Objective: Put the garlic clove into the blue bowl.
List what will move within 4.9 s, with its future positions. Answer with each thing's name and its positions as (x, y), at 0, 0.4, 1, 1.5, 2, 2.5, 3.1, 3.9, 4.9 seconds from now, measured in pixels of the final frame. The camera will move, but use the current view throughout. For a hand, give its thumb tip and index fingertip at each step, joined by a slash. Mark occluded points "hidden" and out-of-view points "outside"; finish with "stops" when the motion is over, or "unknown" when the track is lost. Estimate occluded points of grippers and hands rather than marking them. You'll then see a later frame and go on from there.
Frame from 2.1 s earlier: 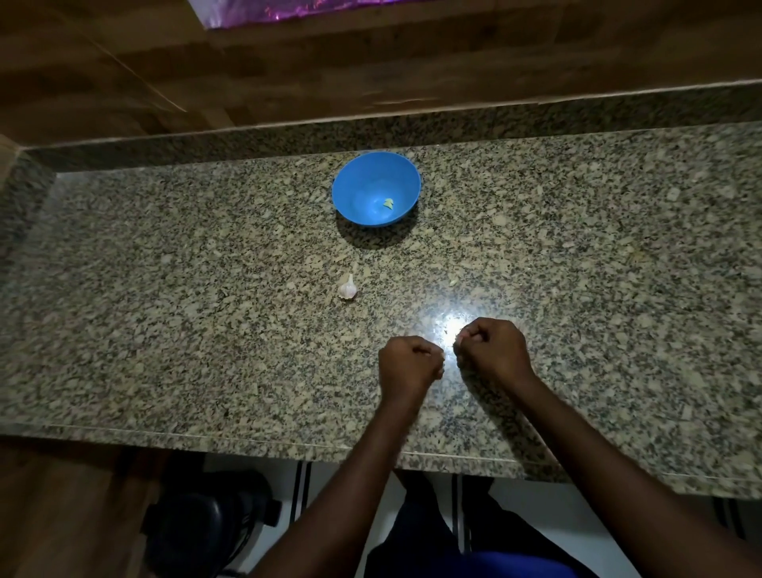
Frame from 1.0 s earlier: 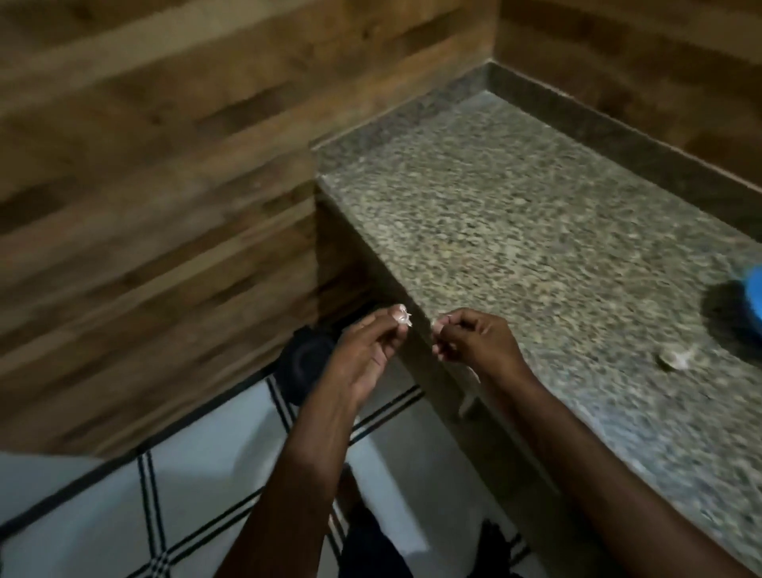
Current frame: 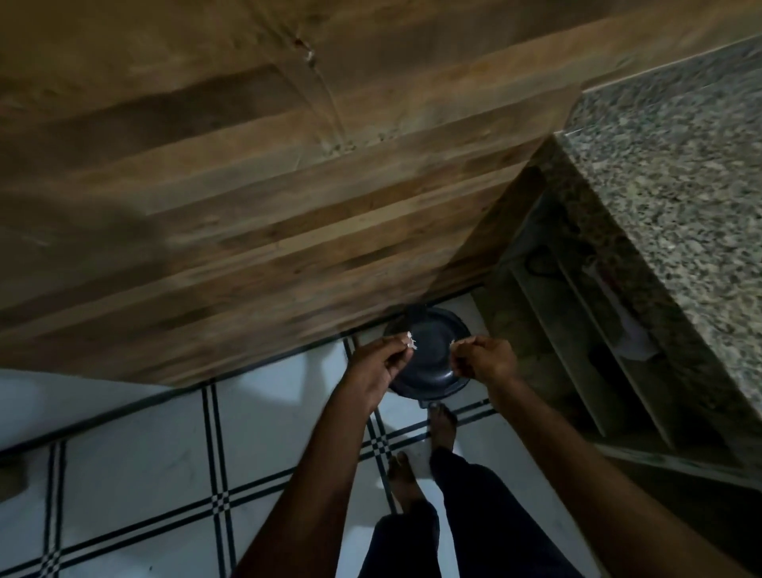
left hand: (406, 345)/(408, 337) (412, 355)/(414, 352) (419, 349)/(417, 353) (443, 331)/(443, 334) outside outside outside outside outside
right hand: (453, 348)/(454, 354) (438, 361)/(437, 366) (435, 355)/(446, 356) (459, 343)/(458, 353) outside outside outside outside outside

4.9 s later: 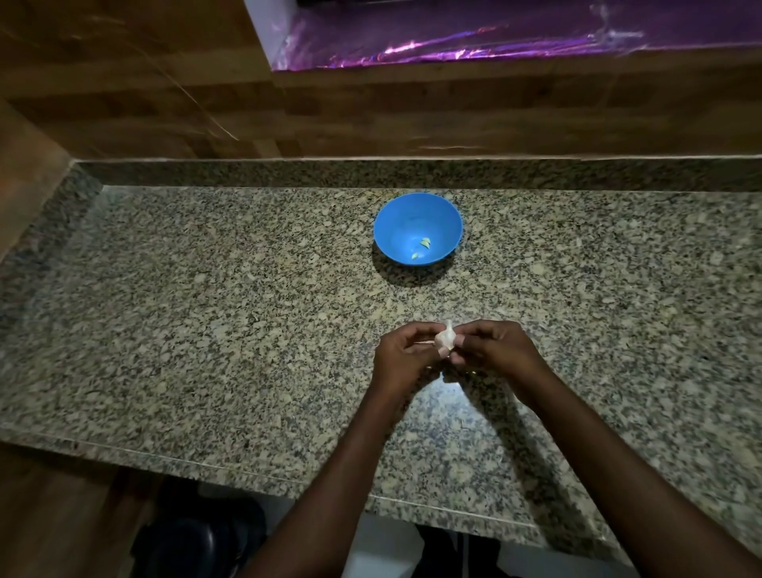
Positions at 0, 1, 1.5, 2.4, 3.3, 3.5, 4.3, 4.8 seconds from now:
white garlic bulb: (446, 338) (444, 347) (438, 335) (406, 324) stops
left hand: (445, 353)/(443, 334) (446, 354)/(446, 336) (433, 342)/(436, 325) (405, 342)/(408, 322) (440, 387)/(425, 349) (440, 387)/(426, 348) (441, 390)/(424, 349) (442, 366)/(448, 360)
right hand: (456, 342)/(453, 340) (451, 353)/(451, 352) (450, 346)/(445, 347) (470, 360)/(471, 363) (466, 365)/(465, 362) (466, 366)/(462, 367) (457, 362)/(465, 364) (471, 366)/(470, 369)

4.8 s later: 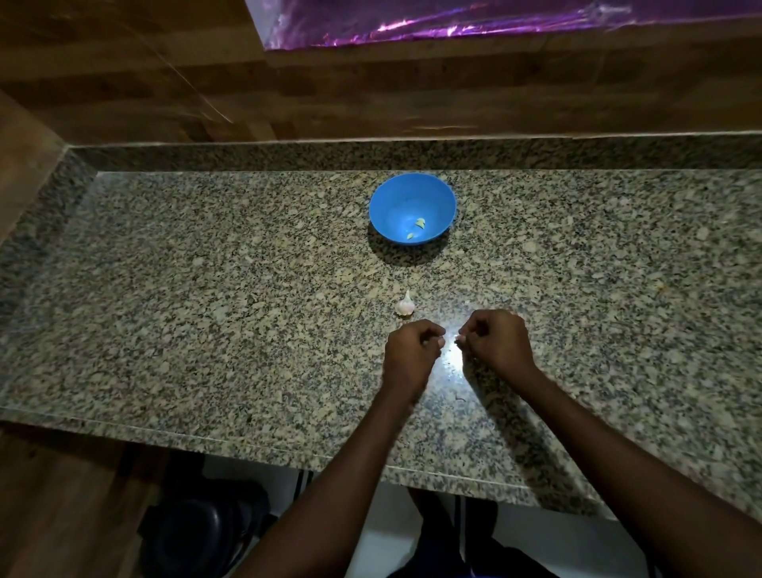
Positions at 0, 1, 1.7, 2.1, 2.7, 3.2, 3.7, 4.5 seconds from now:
left hand: (437, 339)/(442, 334) (467, 334)/(459, 339) (458, 334)/(458, 341) (456, 325)/(458, 328) (457, 335)/(454, 341) (463, 338)/(463, 339) (462, 342)/(460, 347) (457, 339)/(453, 341)
right hand: (465, 340)/(464, 342) (468, 335)/(476, 348) (472, 329)/(481, 340) (476, 332)/(475, 339) (481, 340)/(476, 343) (479, 334)/(477, 347) (472, 338)/(473, 343) (475, 345)/(484, 349)

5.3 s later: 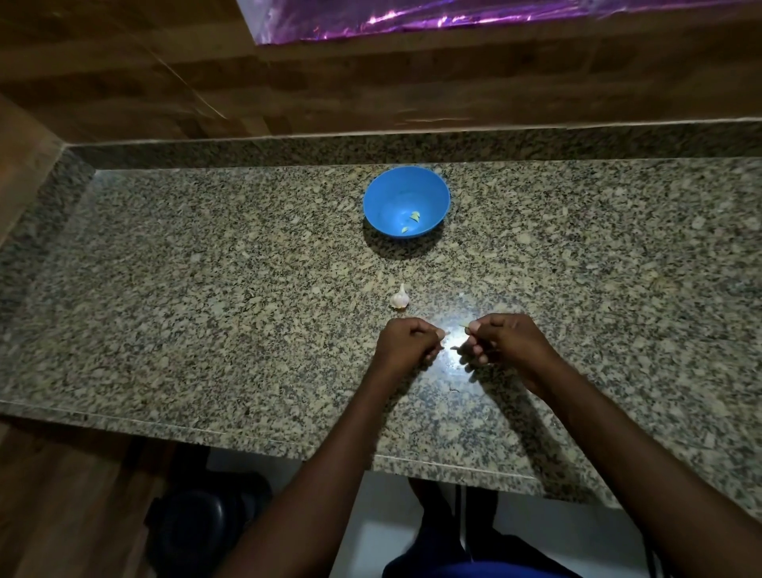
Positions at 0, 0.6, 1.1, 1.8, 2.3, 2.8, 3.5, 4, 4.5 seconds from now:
small garlic clove: (464, 330) (476, 332) (477, 296) (484, 295) (484, 295) (484, 295) (484, 295) hidden hidden
bits of garlic skin: (454, 348) (454, 348) (454, 348) (454, 348) (454, 348) (454, 348) (454, 348) (476, 357) (458, 358)
left hand: (443, 334)/(442, 342) (436, 338)/(441, 341) (432, 320)/(442, 312) (469, 340)/(469, 308) (418, 353)/(430, 327) (451, 355)/(455, 332) (453, 361)/(463, 343) (455, 360)/(459, 367) (446, 355)/(453, 356)
right hand: (471, 326)/(468, 338) (482, 329)/(480, 347) (481, 293)/(480, 298) (500, 354)/(494, 315) (482, 356)/(475, 320) (477, 350)/(486, 342) (492, 355)/(500, 344) (486, 358)/(483, 365) (498, 364)/(490, 362)

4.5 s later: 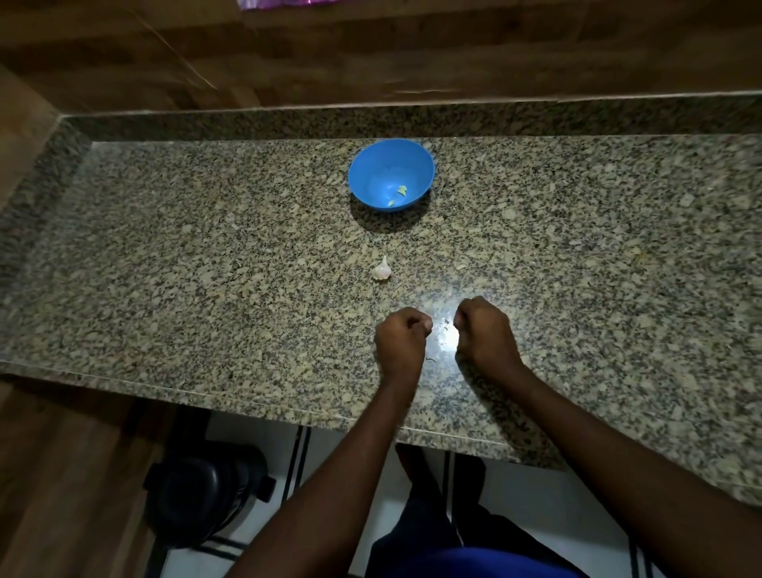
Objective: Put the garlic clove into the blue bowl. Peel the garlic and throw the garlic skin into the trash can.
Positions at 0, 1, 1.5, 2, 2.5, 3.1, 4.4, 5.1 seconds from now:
bits of garlic skin: (429, 324) (430, 361) (349, 386) (256, 414) outside outside hidden hidden
left hand: (424, 325)/(430, 326) (425, 360)/(430, 362) (399, 358)/(407, 357) (282, 395)/(280, 392) (37, 547)/(28, 547) outside (174, 499)/(178, 495) (37, 523)/(43, 509)
right hand: (473, 335)/(465, 332) (462, 341)/(459, 343) (459, 347)/(456, 351) (319, 393)/(320, 389) (61, 524)/(55, 525) (34, 558)/(25, 566) (187, 490)/(206, 463) (87, 473)/(84, 482)

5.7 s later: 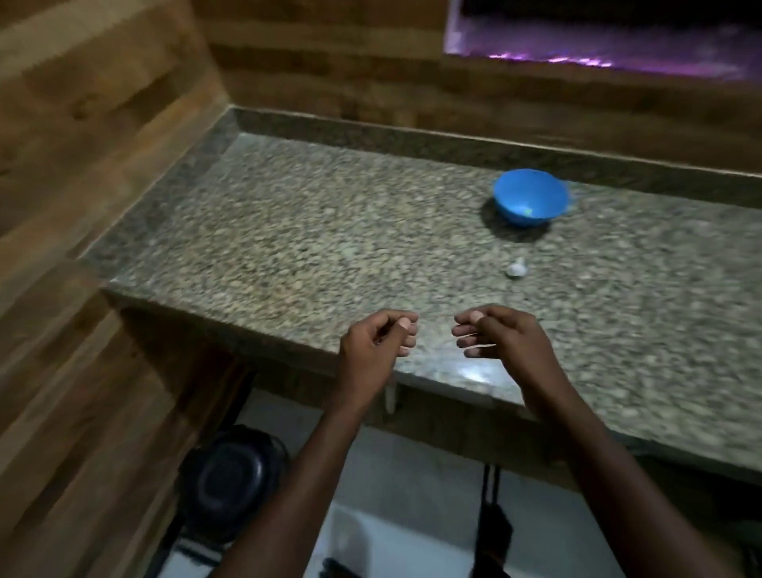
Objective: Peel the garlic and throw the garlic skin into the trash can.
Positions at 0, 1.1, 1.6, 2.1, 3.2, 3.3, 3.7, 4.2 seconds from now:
white garlic bulb: (517, 269) (517, 269) (517, 269) (520, 271) (573, 289) (573, 290) (569, 293) (565, 300)
left hand: (401, 324)/(415, 323) (547, 305)/(544, 295) (507, 280)/(515, 277) (530, 268)/(524, 256) (575, 291)/(580, 277) (574, 291)/(580, 277) (574, 292)/(577, 278) (570, 298)/(574, 285)
right hand: (475, 317)/(460, 324) (602, 284)/(596, 280) (555, 200)/(554, 200) (561, 259)/(557, 262) (584, 291)/(583, 289) (585, 292)/(584, 289) (579, 296)/(572, 294) (577, 303)/(569, 298)

